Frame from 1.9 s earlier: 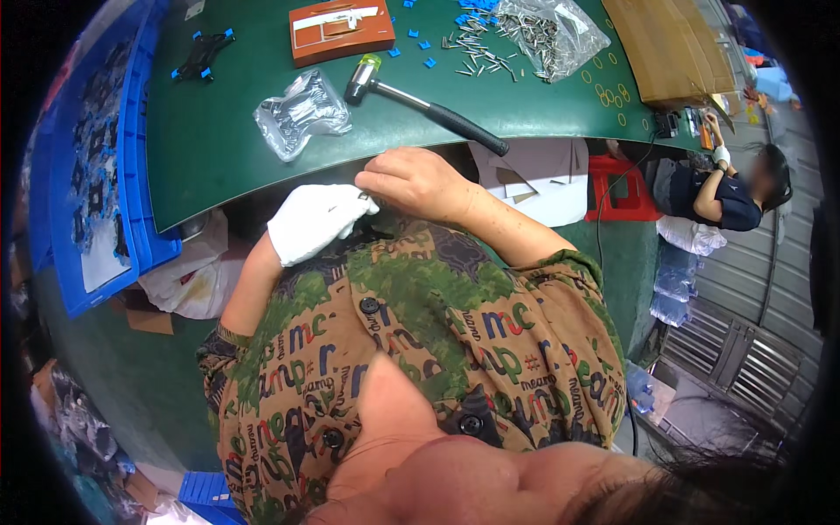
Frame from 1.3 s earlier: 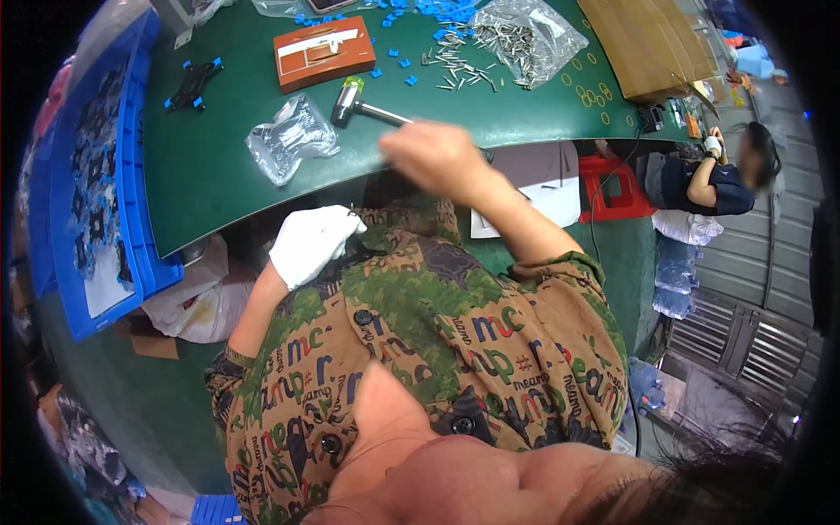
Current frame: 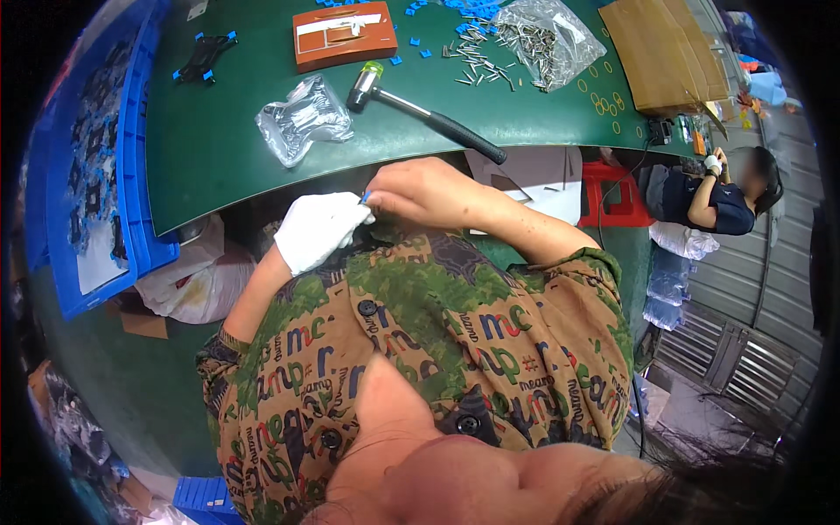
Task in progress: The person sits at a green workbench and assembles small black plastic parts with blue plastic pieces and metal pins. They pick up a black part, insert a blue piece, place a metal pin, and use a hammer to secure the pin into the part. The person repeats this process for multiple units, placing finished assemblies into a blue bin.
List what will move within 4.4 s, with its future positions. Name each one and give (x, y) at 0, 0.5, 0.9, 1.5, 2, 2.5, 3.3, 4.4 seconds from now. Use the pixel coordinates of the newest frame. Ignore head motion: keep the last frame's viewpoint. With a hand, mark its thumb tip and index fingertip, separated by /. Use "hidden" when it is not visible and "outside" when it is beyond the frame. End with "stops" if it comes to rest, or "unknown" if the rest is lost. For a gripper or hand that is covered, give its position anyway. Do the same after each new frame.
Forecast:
black X-shaped plastic frame: (364, 231) (365, 233) (363, 235) (297, 184) (336, 186) (342, 191) (350, 192) (359, 194)
small blue plastic clip: (365, 198) (366, 200) (365, 205) (318, 208) (363, 214) (371, 215) (375, 218) (364, 224)
small metal pin: hidden hidden hidden hidden hidden hidden (467, 74) (360, 166)
left hand: (362, 213)/(363, 223) (366, 217)/(364, 226) (364, 217)/(368, 230) (263, 202)/(294, 167) (321, 161)/(340, 147) (337, 163)/(355, 153) (343, 166)/(362, 157) (359, 173)/(360, 180)
right hand: (374, 202)/(375, 196) (375, 205)/(385, 204) (373, 215)/(390, 223) (468, 82)/(460, 70) (471, 78)/(471, 75) (474, 72)/(475, 66) (473, 78)/(473, 71) (374, 176)/(367, 168)

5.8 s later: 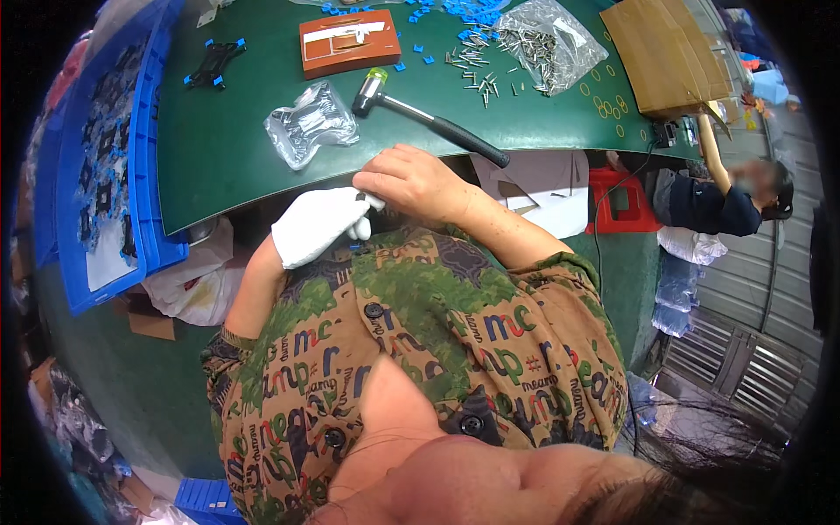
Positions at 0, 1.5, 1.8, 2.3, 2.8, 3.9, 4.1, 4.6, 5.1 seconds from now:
black X-shaped plastic frame: (361, 223) (361, 225) (365, 224) (368, 225) (369, 223) (377, 230) (381, 233) (338, 225) (348, 181)
small blue plastic clip: (356, 249) hidden hidden hidden hidden hidden hidden (323, 224) (350, 202)
small blue plastic clip: (428, 59) hidden (413, 79) (415, 81) hidden (377, 199) (380, 209) (379, 185) (378, 159)
left hand: (363, 206)/(374, 212) (366, 207)/(378, 214) (373, 207)/(385, 216) (374, 206)/(386, 218) (375, 205)/(385, 217) (382, 215)/(386, 225) (385, 217)/(383, 231) (335, 208)/(351, 210) (335, 170)/(352, 161)
right hand: (378, 193)/(361, 184) (411, 77)/(405, 69) (418, 87)/(414, 76) (424, 79)/(421, 73) (413, 87)/(428, 79) (387, 206)/(399, 198) (388, 214)/(402, 205) (373, 204)/(389, 202) (478, 90)/(484, 79)

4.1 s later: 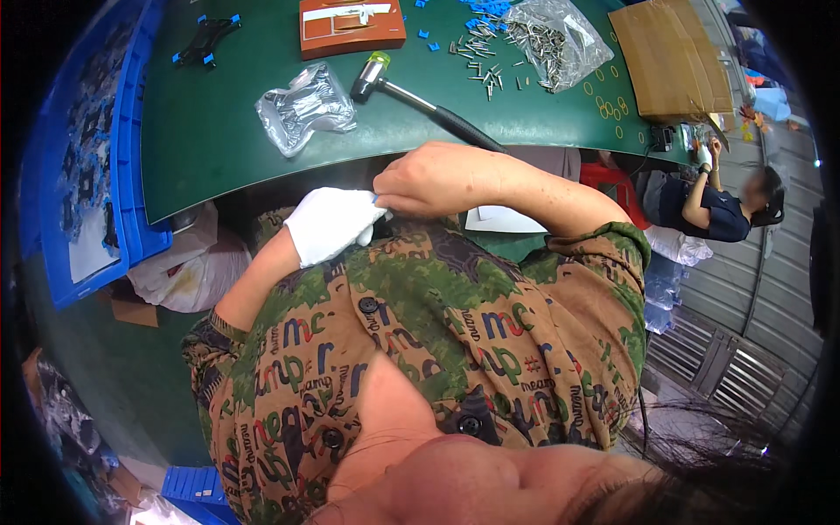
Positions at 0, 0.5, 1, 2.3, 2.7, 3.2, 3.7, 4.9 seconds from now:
black X-shaped plastic frame: (374, 224) (331, 215) (343, 169) (356, 169) (365, 169) (364, 176) (361, 187) (364, 228)
small blue plastic clip: hidden (315, 214) (344, 191) (357, 196) (369, 204) (359, 202) (351, 213) hidden
small blue plastic clip: (375, 199) (376, 174) (376, 148) (390, 153) (400, 156) hidden hidden (390, 239)
small metal pin: hidden hidden hidden hidden (480, 32) (366, 149) (363, 156) (365, 189)
left hand: (380, 208)/(377, 222) (329, 198)/(345, 200) (330, 158)/(348, 148) (343, 155)/(362, 147) (343, 144)/(363, 145) (356, 151)/(355, 156) (360, 171)/(363, 172) (367, 204)/(363, 216)
right hand: (384, 206)/(398, 196) (369, 196)/(386, 193) (482, 82)/(489, 70) (478, 50)/(481, 43) (486, 41)/(483, 34) (375, 154)/(367, 145) (371, 157)/(354, 138) (445, 58)/(441, 48)

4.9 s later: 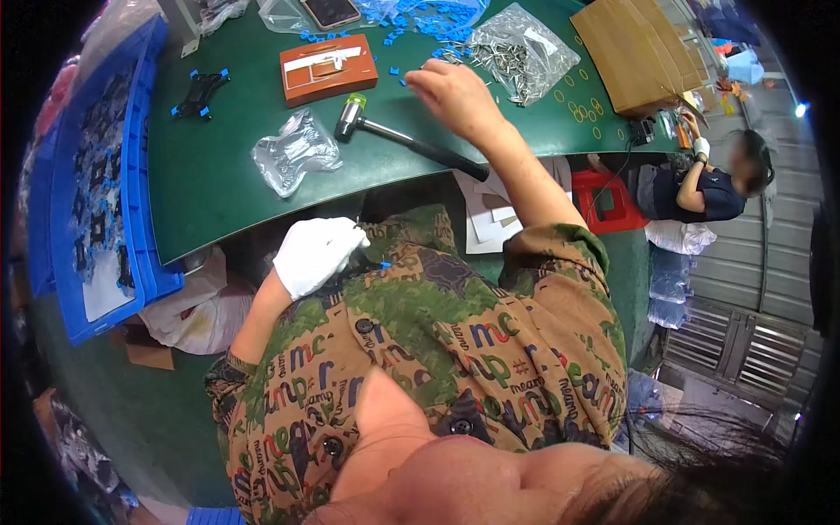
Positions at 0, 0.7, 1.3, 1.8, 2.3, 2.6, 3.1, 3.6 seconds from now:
black X-shaped plastic frame: (360, 257) (359, 259) (365, 258) (363, 259) (367, 260) (369, 259) (365, 259) (309, 179)
small blue plastic clip: (403, 81) (383, 154) (367, 228) (367, 228) (368, 233) (371, 228) (368, 237) (296, 160)
left hand: (359, 235)/(358, 247) (361, 237)/(361, 249) (359, 237)/(359, 249) (366, 243)/(357, 253) (371, 244)/(358, 254) (373, 245)/(360, 254) (372, 253)/(372, 255) (284, 154)/(310, 167)
right hand: (415, 91)/(410, 83) (406, 84)/(411, 79) (377, 229)/(377, 225) (379, 230)/(380, 225) (381, 233)/(388, 226) (385, 229)/(395, 221) (375, 244)/(396, 239) (390, 158)/(397, 165)

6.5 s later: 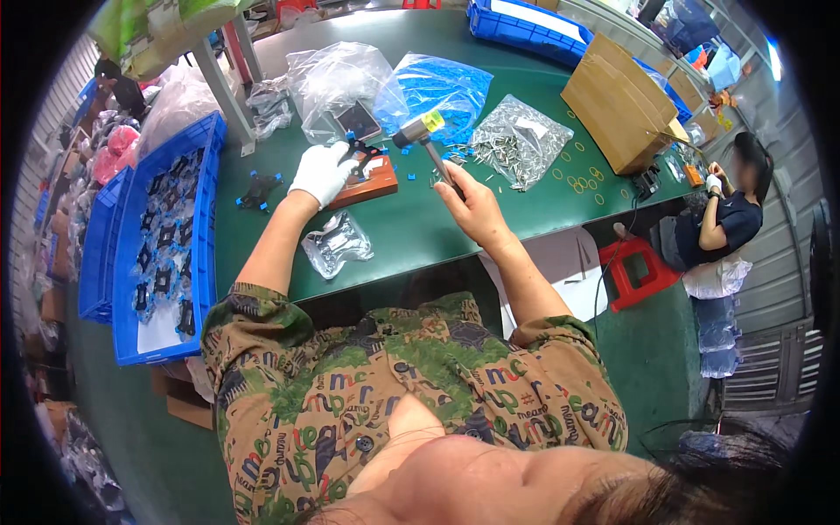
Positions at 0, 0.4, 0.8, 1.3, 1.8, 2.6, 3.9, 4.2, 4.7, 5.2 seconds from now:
hammer with black grip and yellow-green tip: (442, 168) (416, 153) (415, 153) (443, 192) (438, 231) (445, 224) stops
black X-shaped plastic frame: (360, 156) (363, 158) (363, 156) (277, 189) (275, 150) stops
black X-shaped frame with blue tips: (259, 190) (259, 190) (259, 190) (256, 202) (254, 212) (246, 177) stops
black X-shaped plastic frame: hidden hidden hidden hidden hidden hidden (339, 239) (332, 235) (307, 227) (288, 220)
small clear plastic wrapper: hidden hidden hidden hidden (340, 244) (341, 243) (408, 130) (422, 110) (361, 108) hidden
left hand: (353, 162)/(344, 156) (358, 164)/(352, 159) (358, 164)/(350, 158) (279, 192)/(272, 193) (251, 207)/(246, 203) (288, 204)/(283, 194) (338, 241)/(328, 207) (325, 237)/(316, 203) (291, 219)/(299, 206) (267, 210)/(279, 194)
right hand: (438, 187)/(443, 163) (419, 160)/(417, 142) (424, 156)/(422, 134) (449, 199)/(447, 184) (439, 233)/(440, 223) (377, 238)/(385, 228) (420, 112)/(417, 106) (439, 92)/(434, 84) (363, 114)/(367, 106) (401, 109)/(397, 99)

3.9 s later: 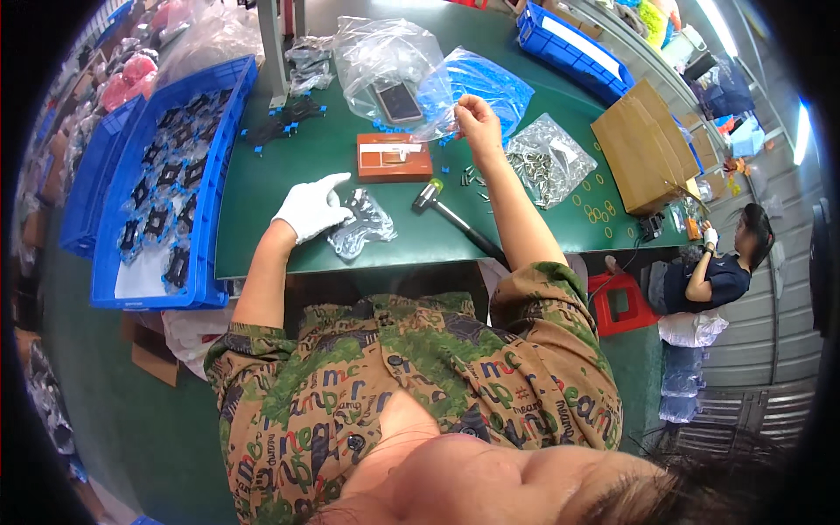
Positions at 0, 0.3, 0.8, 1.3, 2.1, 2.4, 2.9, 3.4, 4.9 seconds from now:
black X-shaped plastic frame: (349, 214) (343, 208) (320, 195) (304, 183) (383, 239) (388, 241) (391, 242) (395, 253) (388, 303)
small clear plastic wrapper: (440, 122) (457, 106) (395, 89) hidden hidden hidden hidden hidden hidden
small metal pin: hidden hidden hidden hidden hidden hidden (446, 176) (409, 233) (390, 278)
left hand: (349, 216)/(345, 179) (337, 208)/(333, 172) (307, 183)/(317, 172) (286, 168)/(300, 155) (374, 231)/(385, 218) (379, 234)/(390, 222) (382, 234)/(393, 223) (398, 239)/(400, 240) (392, 287)/(399, 296)
right hand: (457, 108)/(455, 101) (479, 93)/(475, 84) (397, 95)/(403, 88) (439, 100)/(437, 89) (460, 176)/(456, 170) (458, 186)/(452, 179) (459, 184)/(452, 178) (414, 231)/(407, 228) (398, 277)/(396, 269)

